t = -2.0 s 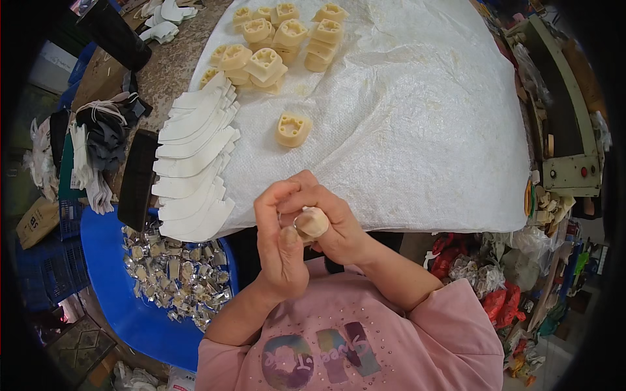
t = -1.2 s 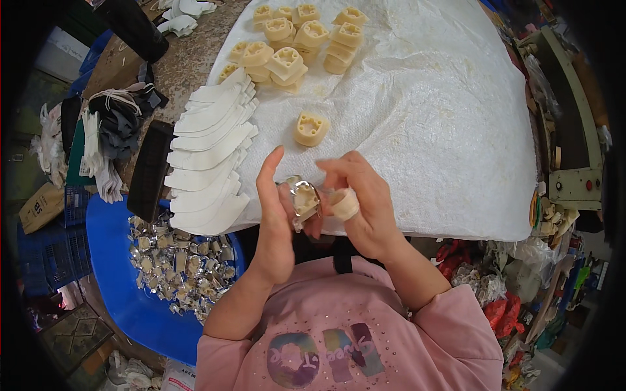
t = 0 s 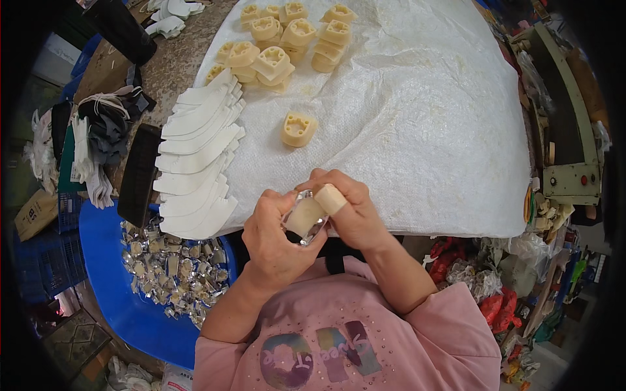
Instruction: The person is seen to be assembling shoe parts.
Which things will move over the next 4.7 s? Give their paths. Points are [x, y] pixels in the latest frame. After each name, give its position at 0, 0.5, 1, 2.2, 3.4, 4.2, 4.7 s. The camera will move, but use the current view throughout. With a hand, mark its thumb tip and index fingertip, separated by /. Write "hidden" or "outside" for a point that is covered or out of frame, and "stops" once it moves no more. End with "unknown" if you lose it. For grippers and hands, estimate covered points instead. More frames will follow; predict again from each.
beige shoe heel with silver wrap: [304, 218] [301, 213] [174, 224] hidden hidden hidden hidden
beige plastic heel block: [298, 127] [298, 127] [298, 127] hidden hidden [348, 177] [309, 225]
white and silver heel cover strip: hidden hidden hidden [196, 166] [300, 120] [268, 188] [265, 207]
left hand: [322, 220]/[296, 202] [315, 204]/[284, 195] [186, 225]/[161, 216] [203, 188]/[195, 174] [291, 122]/[303, 94] [255, 186]/[273, 171] [267, 208]/[304, 187]
right hand: [315, 196]/[298, 195] [310, 194]/[295, 185] [246, 179]/[236, 160] [222, 151]/[214, 138] [305, 137]/[303, 121] [346, 189]/[357, 162] [317, 221]/[321, 215]

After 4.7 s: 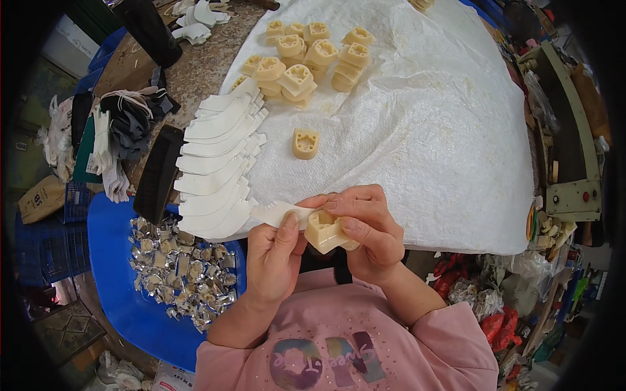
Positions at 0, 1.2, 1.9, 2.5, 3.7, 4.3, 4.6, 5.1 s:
beige plastic heel block: [328, 231] [323, 213] [325, 232] [293, 210] [329, 238] [317, 213] stops
white and silver heel cover strip: [286, 213] [314, 208] [320, 228] [315, 188] [339, 237] [326, 220] [317, 210] [333, 221]
left hand: [288, 214]/[322, 197] [306, 222]/[308, 206] [327, 227]/[317, 227] [294, 223]/[290, 221] [320, 242]/[313, 246] [314, 211]/[308, 208] [323, 215]/[316, 209] [319, 224]/[312, 221]
right hand: [332, 229]/[339, 222] [347, 231]/[331, 219] [339, 238]/[330, 233] [331, 230]/[335, 213] [336, 235]/[323, 208] [336, 212]/[326, 194] [328, 215]/[330, 205] [346, 213]/[332, 171]

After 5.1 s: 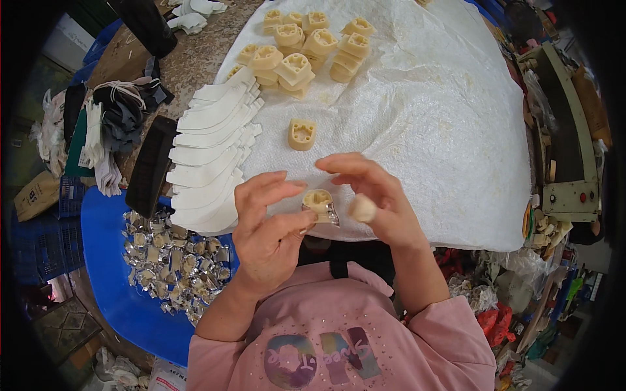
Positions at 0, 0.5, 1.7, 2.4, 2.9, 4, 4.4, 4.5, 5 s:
beige plastic heel block: [318, 205] [321, 222] [311, 214] [312, 208] [310, 216] [315, 209] [308, 206] [287, 205] [139, 258]
white and silver heel cover strip: [331, 214] [312, 212] [306, 208] [311, 203] [302, 230] [326, 191] [313, 187] [294, 185] [140, 249]
left hand: [316, 218]/[309, 215] [311, 218]/[322, 179] [302, 215]/[302, 176] [344, 245]/[299, 173] [309, 227]/[304, 191] [330, 208]/[302, 194] [320, 204]/[289, 190] [306, 205]/[272, 190] [145, 256]/[124, 251]
right hand: [344, 207]/[330, 162] [323, 239]/[319, 199] [319, 216]/[302, 192] [312, 219]/[314, 194] [330, 189]/[320, 200] [335, 191]/[315, 187] [318, 196]/[307, 182] [306, 192]/[296, 175] [242, 171]/[233, 165]

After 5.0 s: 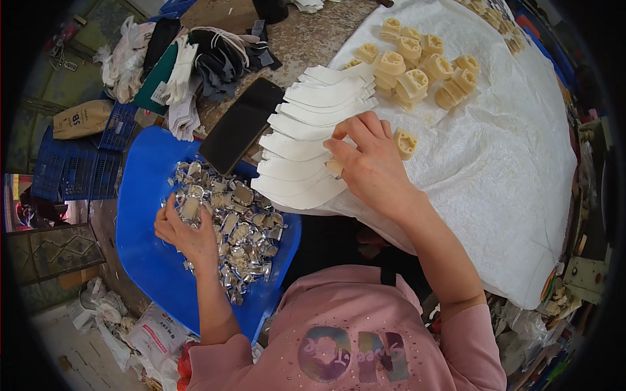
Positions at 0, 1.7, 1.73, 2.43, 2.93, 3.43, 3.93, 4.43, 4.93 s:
beige plastic heel block: [405, 144] [405, 144] [405, 144] [402, 146] [428, 166] [420, 222] [411, 224] [411, 214] [400, 205]
white and silver heel cover strip: hidden [290, 132] [290, 131] [306, 172] [351, 171] [380, 195] [381, 199] [387, 196] [397, 198]
left hand: [198, 209]/[177, 197] [297, 149]/[296, 142] [297, 150]/[295, 142] [289, 162]/[298, 147] [338, 175]/[349, 152] [366, 195]/[389, 187] [377, 208]/[399, 195] [370, 198]/[382, 184] [389, 213]/[398, 196]
right hand: [343, 160]/[336, 150] [338, 139]/[316, 121] [337, 138]/[314, 122] [401, 137]/[405, 122] [439, 177]/[439, 157] [417, 225]/[438, 209] [417, 219]/[432, 214] [416, 220]/[425, 211] [411, 223]/[410, 211]

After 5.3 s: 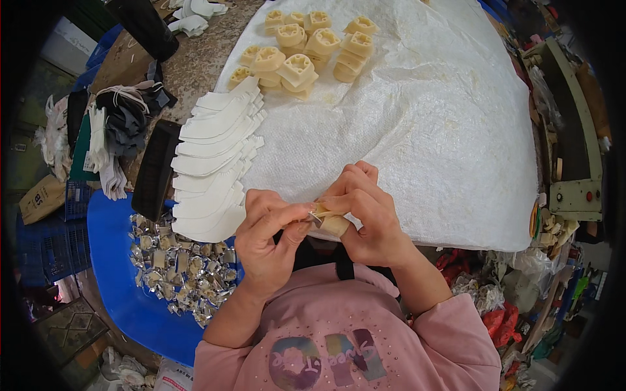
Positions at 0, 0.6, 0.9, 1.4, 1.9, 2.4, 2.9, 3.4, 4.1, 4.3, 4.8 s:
beige plastic heel block: [322, 211] [310, 219] [290, 207] [323, 221] [318, 214] [317, 223] [322, 213] [326, 211] [314, 225] [325, 236] [309, 221]
white and silver heel cover strip: [314, 218] [309, 232] [313, 185] [335, 210] [330, 214] [325, 233] [318, 210] [338, 215] [303, 210] [316, 214] [305, 210]
left hand: [310, 221]/[306, 207] [310, 222]/[309, 222] [281, 220]/[285, 219] [313, 231]/[315, 229] [308, 223]/[311, 226] [314, 230]/[311, 234] [325, 216]/[317, 209] [325, 224]/[317, 219] [310, 225]/[304, 176] [300, 226]/[310, 175] [291, 204]/[290, 166]
right hand: [338, 220]/[327, 212] [322, 226]/[318, 214] [326, 225]/[330, 204] [362, 211]/[340, 204] [338, 210]/[326, 201] [324, 224]/[309, 186] [330, 212]/[326, 205] [354, 225]/[343, 202] [313, 242]/[310, 206] [326, 214]/[310, 201] [320, 225]/[306, 197]

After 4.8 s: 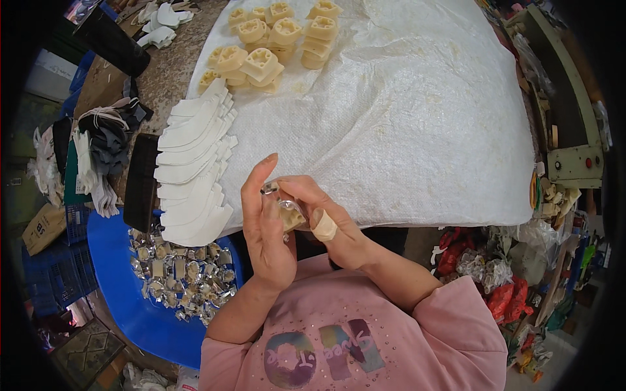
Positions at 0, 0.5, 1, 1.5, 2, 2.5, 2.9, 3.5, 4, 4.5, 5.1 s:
beige plastic heel block: [288, 214] [290, 211] [305, 200] [302, 218] [305, 216] [299, 207] [281, 201] [266, 209] [140, 255] stops
white and silver heel cover strip: [284, 203] [284, 192] [300, 191] [297, 233] [316, 229] [301, 184] [293, 183] [273, 199] [140, 249] stops
left hand: [263, 200]/[261, 161] [228, 205]/[269, 157] [310, 228]/[274, 172] [302, 227]/[297, 191] [323, 215]/[294, 192] [311, 203]/[276, 192] [300, 203]/[265, 185] [264, 229]/[261, 221] [145, 268]/[124, 261] [183, 225]/[158, 207] [183, 228]/[160, 208]
right hand: [297, 218]/[279, 191] [320, 196]/[278, 184] [300, 208]/[303, 189] [302, 203]/[310, 205] [310, 194]/[296, 198] [312, 191]/[288, 186] [302, 207]/[279, 177] [261, 224]/[258, 203] [224, 195]/[211, 185] [198, 216]/[178, 214] [195, 222]/[185, 212]

